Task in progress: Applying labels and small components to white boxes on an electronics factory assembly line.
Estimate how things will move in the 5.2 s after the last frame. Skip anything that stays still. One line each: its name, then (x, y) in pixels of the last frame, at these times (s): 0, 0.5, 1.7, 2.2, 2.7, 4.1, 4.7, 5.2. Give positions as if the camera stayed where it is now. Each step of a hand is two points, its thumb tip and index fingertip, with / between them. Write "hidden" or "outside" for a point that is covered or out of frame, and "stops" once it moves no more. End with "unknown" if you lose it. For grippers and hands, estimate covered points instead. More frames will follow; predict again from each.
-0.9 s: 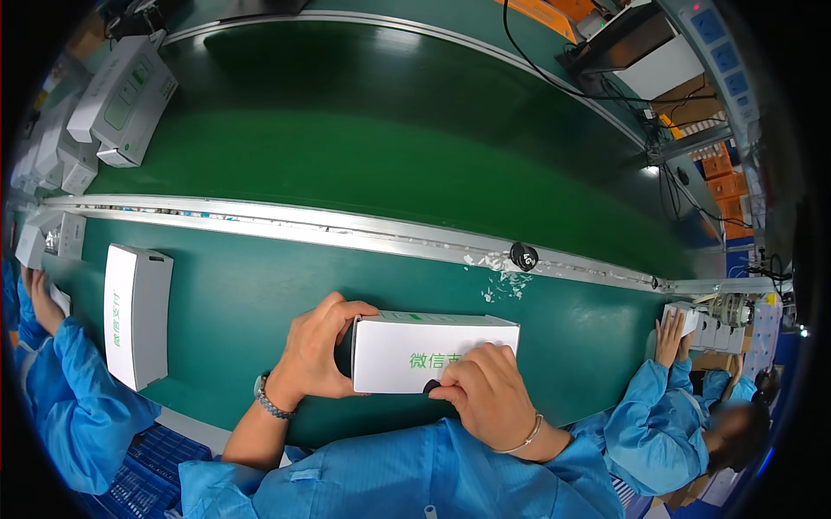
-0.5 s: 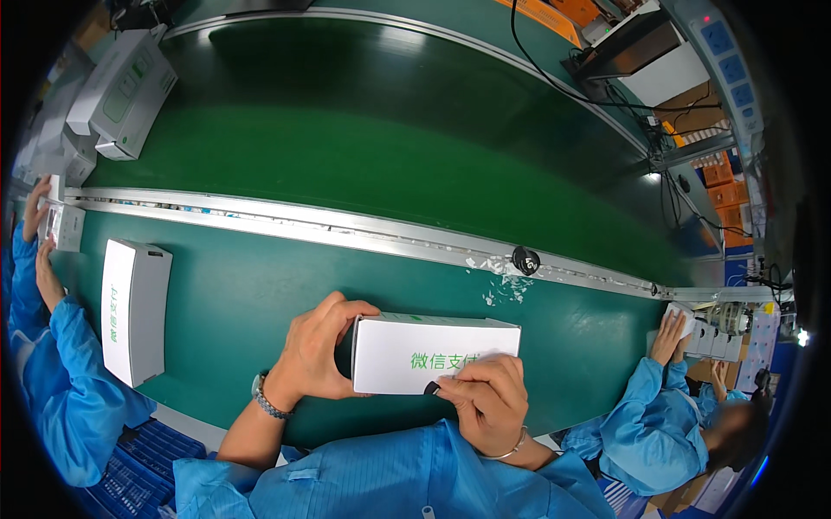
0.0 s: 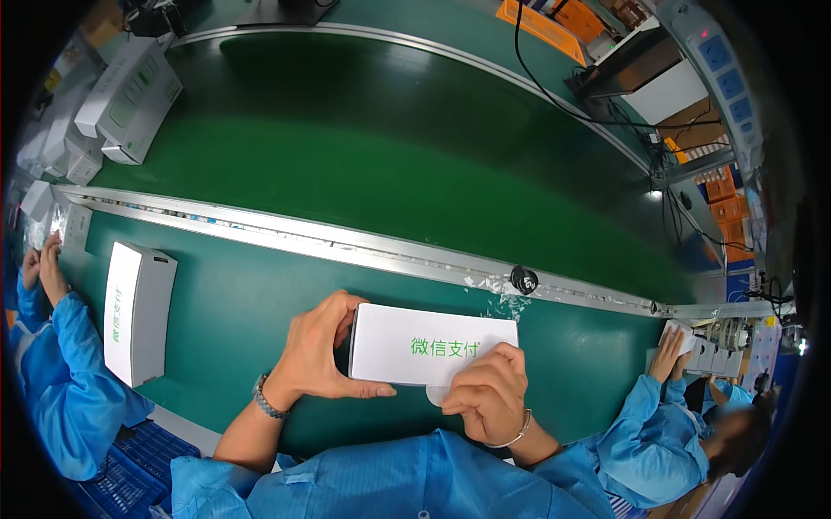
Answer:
white box with green lettering: (434, 346) (398, 336) (172, 300) stops
white box with green lettering: hidden hidden hidden hidden hidden (623, 364) (623, 364) (587, 350)
round black sticker: (483, 375) (536, 342) hidden hidden hidden hidden hidden hidden
round black sticker: hidden hidden hidden hidden hidden (637, 356) (637, 356) (589, 361)
left hand: (395, 390)/(368, 314) (352, 381)/(318, 307) outside (545, 505)/outside outside outside (487, 439)/(500, 437) (402, 385)/(403, 341)
right hand: (440, 402)/(448, 400) (547, 341)/(550, 343) (502, 318)/(512, 304) (473, 332)/(474, 328) (466, 335)/(465, 332) (467, 329)/(469, 327) (583, 331)/(622, 314) (575, 380)/(619, 348)

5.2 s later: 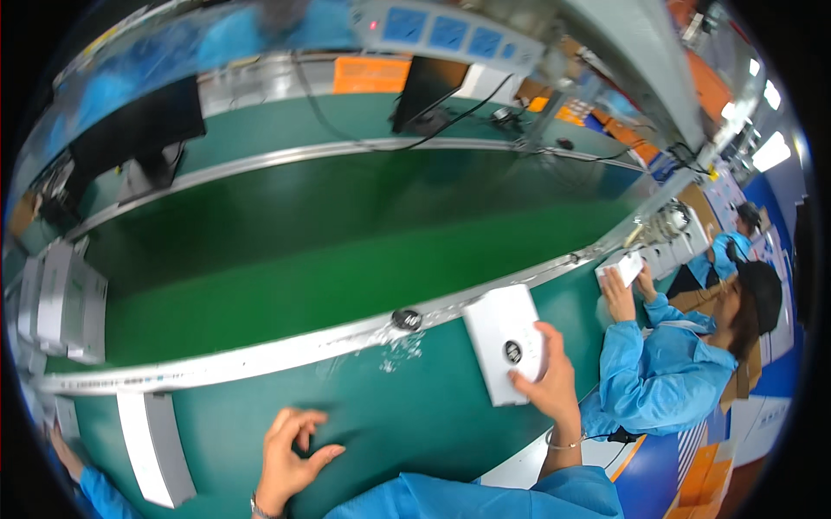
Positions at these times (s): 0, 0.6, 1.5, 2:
white box with green lettering: (506, 344) (363, 429) stops
round black sticker: (513, 352) (382, 450) stops
left hand: (346, 450)/(325, 416) (336, 462)/(302, 415) stops
right hand: (510, 375)/(539, 323) (397, 453)/(391, 435) (399, 454)/(387, 439) (395, 453)/(390, 449)

